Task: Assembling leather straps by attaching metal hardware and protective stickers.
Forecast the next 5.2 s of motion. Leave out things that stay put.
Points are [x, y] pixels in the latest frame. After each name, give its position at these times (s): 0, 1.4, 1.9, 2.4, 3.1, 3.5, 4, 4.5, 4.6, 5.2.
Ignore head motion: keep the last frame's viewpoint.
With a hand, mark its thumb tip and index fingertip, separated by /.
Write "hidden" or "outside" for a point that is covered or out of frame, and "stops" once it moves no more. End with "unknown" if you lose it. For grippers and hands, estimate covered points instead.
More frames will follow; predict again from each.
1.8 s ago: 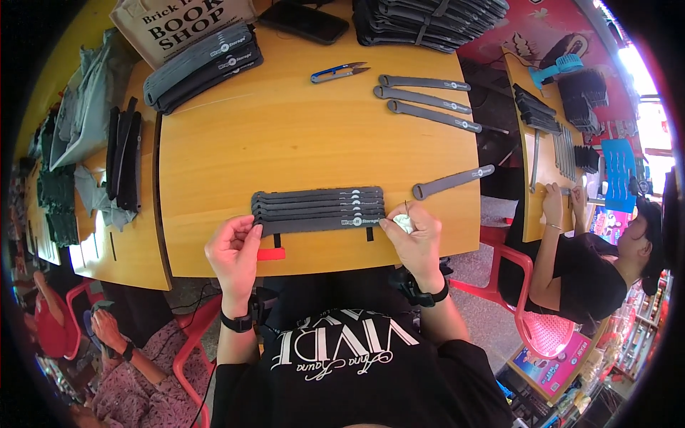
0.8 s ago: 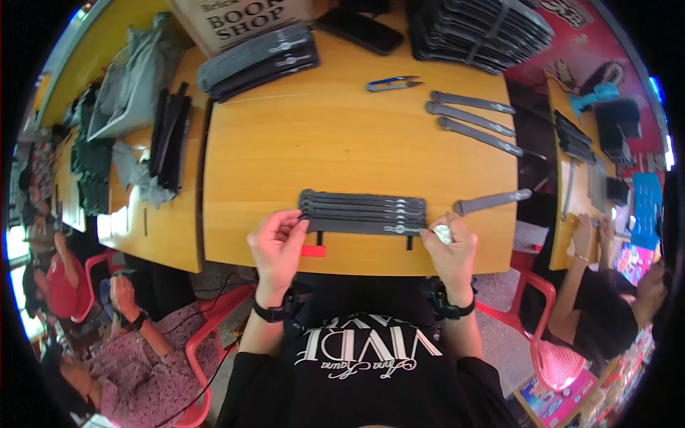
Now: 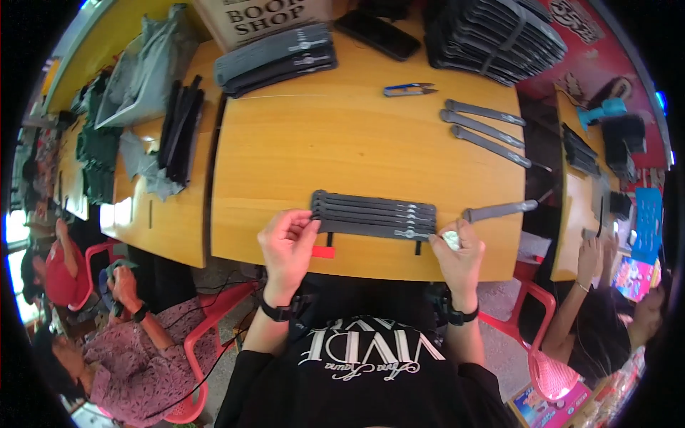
gray strap with white logo: [501, 210] [501, 210] [501, 210] [487, 198] [437, 308] [395, 268] [368, 238] stops
small white needle-tipped tool: [452, 240] [384, 270] [499, 252] [537, 203] [526, 311] [477, 267] [441, 247] [441, 244] stops
left hand: [313, 223]/[308, 215] [329, 242]/[320, 214] [322, 233]/[315, 209] [320, 254]/[315, 239] [373, 305]/[381, 284] [338, 277]/[344, 263] [308, 235]/[306, 223] [307, 229]/[305, 218] stops
right hand: [435, 235]/[443, 239] [387, 255]/[391, 238] [493, 241]/[500, 232] [522, 198]/[523, 201] [496, 307]/[506, 303] [455, 262]/[459, 257] [422, 246]/[427, 241] [425, 241]/[431, 236] stops

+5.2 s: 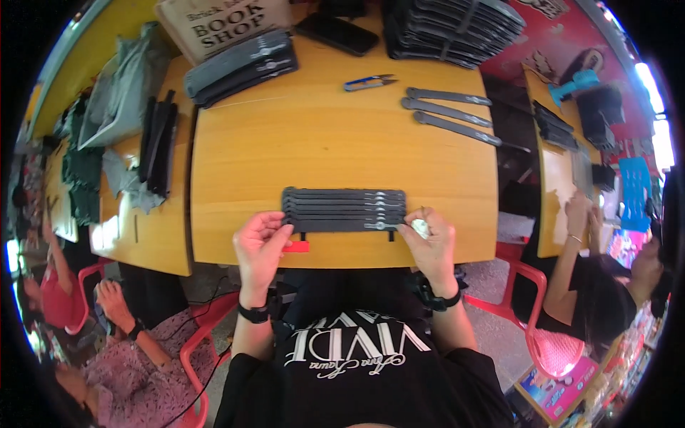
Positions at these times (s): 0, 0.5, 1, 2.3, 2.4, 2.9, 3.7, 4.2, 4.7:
gray strap with white logo: [458, 127] [458, 127] [458, 127] [458, 127] [458, 127] [458, 127] [467, 181] [414, 314] [348, 246]
small white needle-tipped tool: [421, 228] [425, 226] [425, 227] [428, 215] [377, 252] [481, 215] [522, 189] [501, 323] [429, 250]
left hand: [287, 225]/[282, 214] [293, 225]/[286, 215] [296, 225]/[287, 217] [280, 211]/[275, 203] [278, 217]/[274, 205] [270, 220]/[269, 212] [266, 222]/[263, 215] [363, 308]/[373, 290] [296, 247]/[297, 239]
right hand: [402, 227]/[410, 224] [406, 225]/[413, 224] [407, 225]/[414, 225] [406, 215]/[412, 211] [374, 239]/[372, 226] [474, 208]/[479, 195] [508, 189]/[511, 184] [476, 308]/[476, 309] [409, 247]/[409, 242]

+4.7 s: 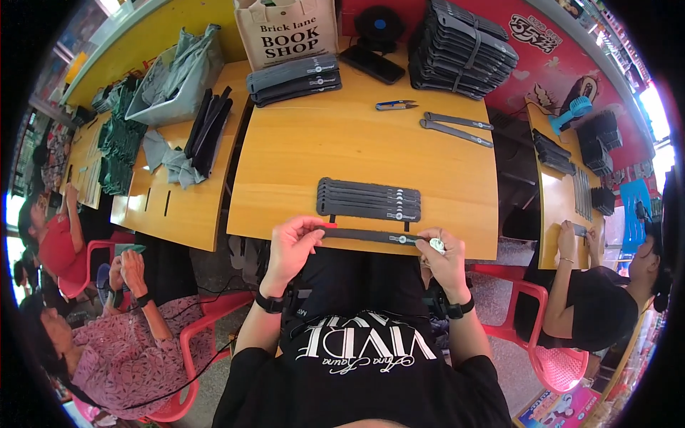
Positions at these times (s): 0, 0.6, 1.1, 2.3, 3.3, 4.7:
gray strap with white logo: [367, 235] [367, 220] stops
gray strap with white logo: [457, 132] [457, 132] [457, 132] [457, 132] [457, 132] [450, 148]
small white needle-tipped tool: [437, 245] [428, 230] [427, 228] [430, 230] [428, 221] [453, 151]
left hand: [321, 233]/[323, 226] [317, 215]/[314, 205] [318, 215]/[314, 204] [323, 214]/[317, 208] [320, 210]/[310, 201] [301, 202]/[300, 198]
right hand: [420, 242]/[420, 237] [414, 229]/[420, 224] [414, 226]/[418, 223] [418, 226]/[423, 224] [415, 220]/[421, 219] [454, 153]/[452, 148]

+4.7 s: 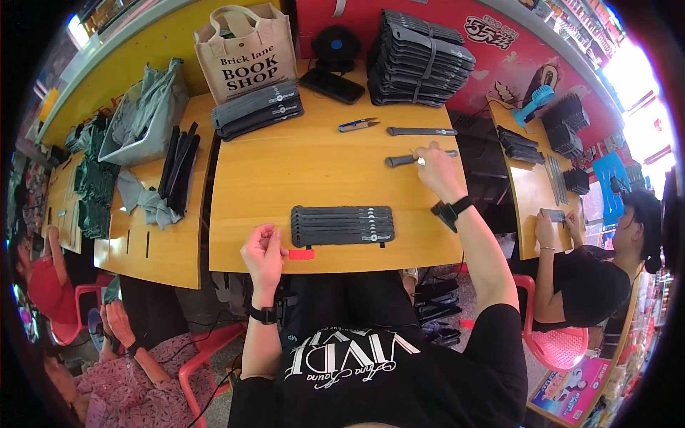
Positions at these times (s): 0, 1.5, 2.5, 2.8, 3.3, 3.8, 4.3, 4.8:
gray strap with white logo: [417, 158] [362, 275] [342, 244] stops
small white needle-tipped tool: [421, 160] [418, 276] [408, 244] [409, 245] [407, 243] [406, 243] [405, 242] [411, 240]
left hand: [278, 230]/[276, 227] [320, 273]/[320, 271] [296, 245]/[295, 246] stops
right hand: [422, 163]/[419, 158] [407, 281]/[406, 274] [392, 243]/[393, 240] [394, 243]/[394, 239] [393, 241]/[398, 240] stops

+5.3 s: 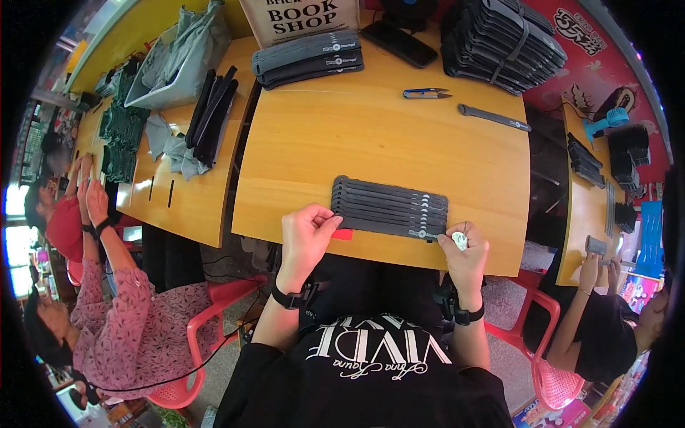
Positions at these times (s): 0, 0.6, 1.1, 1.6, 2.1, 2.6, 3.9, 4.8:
gray strap with white logo: [496, 117] [496, 117] [496, 117] [496, 117] [492, 120] [498, 132] [387, 234] [384, 230]
small white needle-tipped tool: [460, 240] [459, 237] [458, 232] [450, 226] [494, 137] [490, 122] [457, 250] [450, 243]
left hand: [337, 217]/[331, 218] [334, 214]/[322, 205] [333, 215]/[320, 199] [334, 211]/[331, 203] [316, 208]/[316, 207] [317, 209]/[317, 208] [332, 224]/[334, 223] [331, 220]/[332, 219]
right hand: [442, 236]/[450, 238] [441, 234]/[450, 236] [443, 229]/[450, 230] [446, 225]/[451, 221] [496, 139]/[491, 124] [494, 123]/[485, 117] [440, 246]/[441, 240] [439, 239]/[442, 233]

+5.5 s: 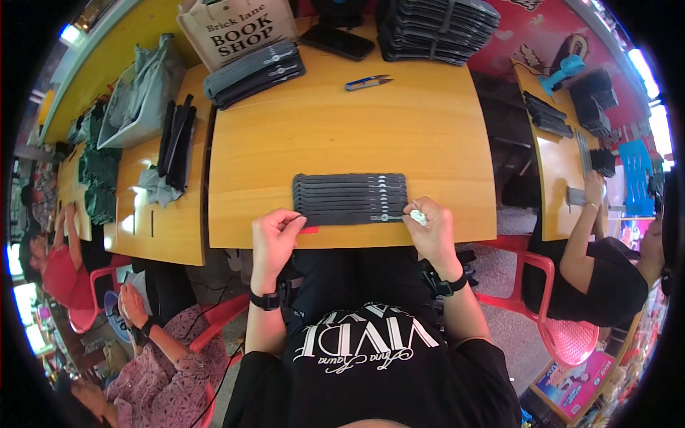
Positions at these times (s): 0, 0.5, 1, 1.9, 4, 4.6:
small white needle-tipped tool: [418, 217] [419, 217] [420, 217] [420, 217] [432, 201] [404, 189]
left hand: [301, 219]/[302, 220] [302, 220]/[299, 217] [304, 219]/[299, 219] [298, 216]/[298, 218] [385, 220]/[368, 170] [350, 214]/[322, 171]
right hand: [407, 217]/[409, 211] [409, 216]/[412, 212] [410, 216]/[412, 214] [411, 216]/[414, 214] [426, 194]/[428, 189] [400, 183]/[411, 180]

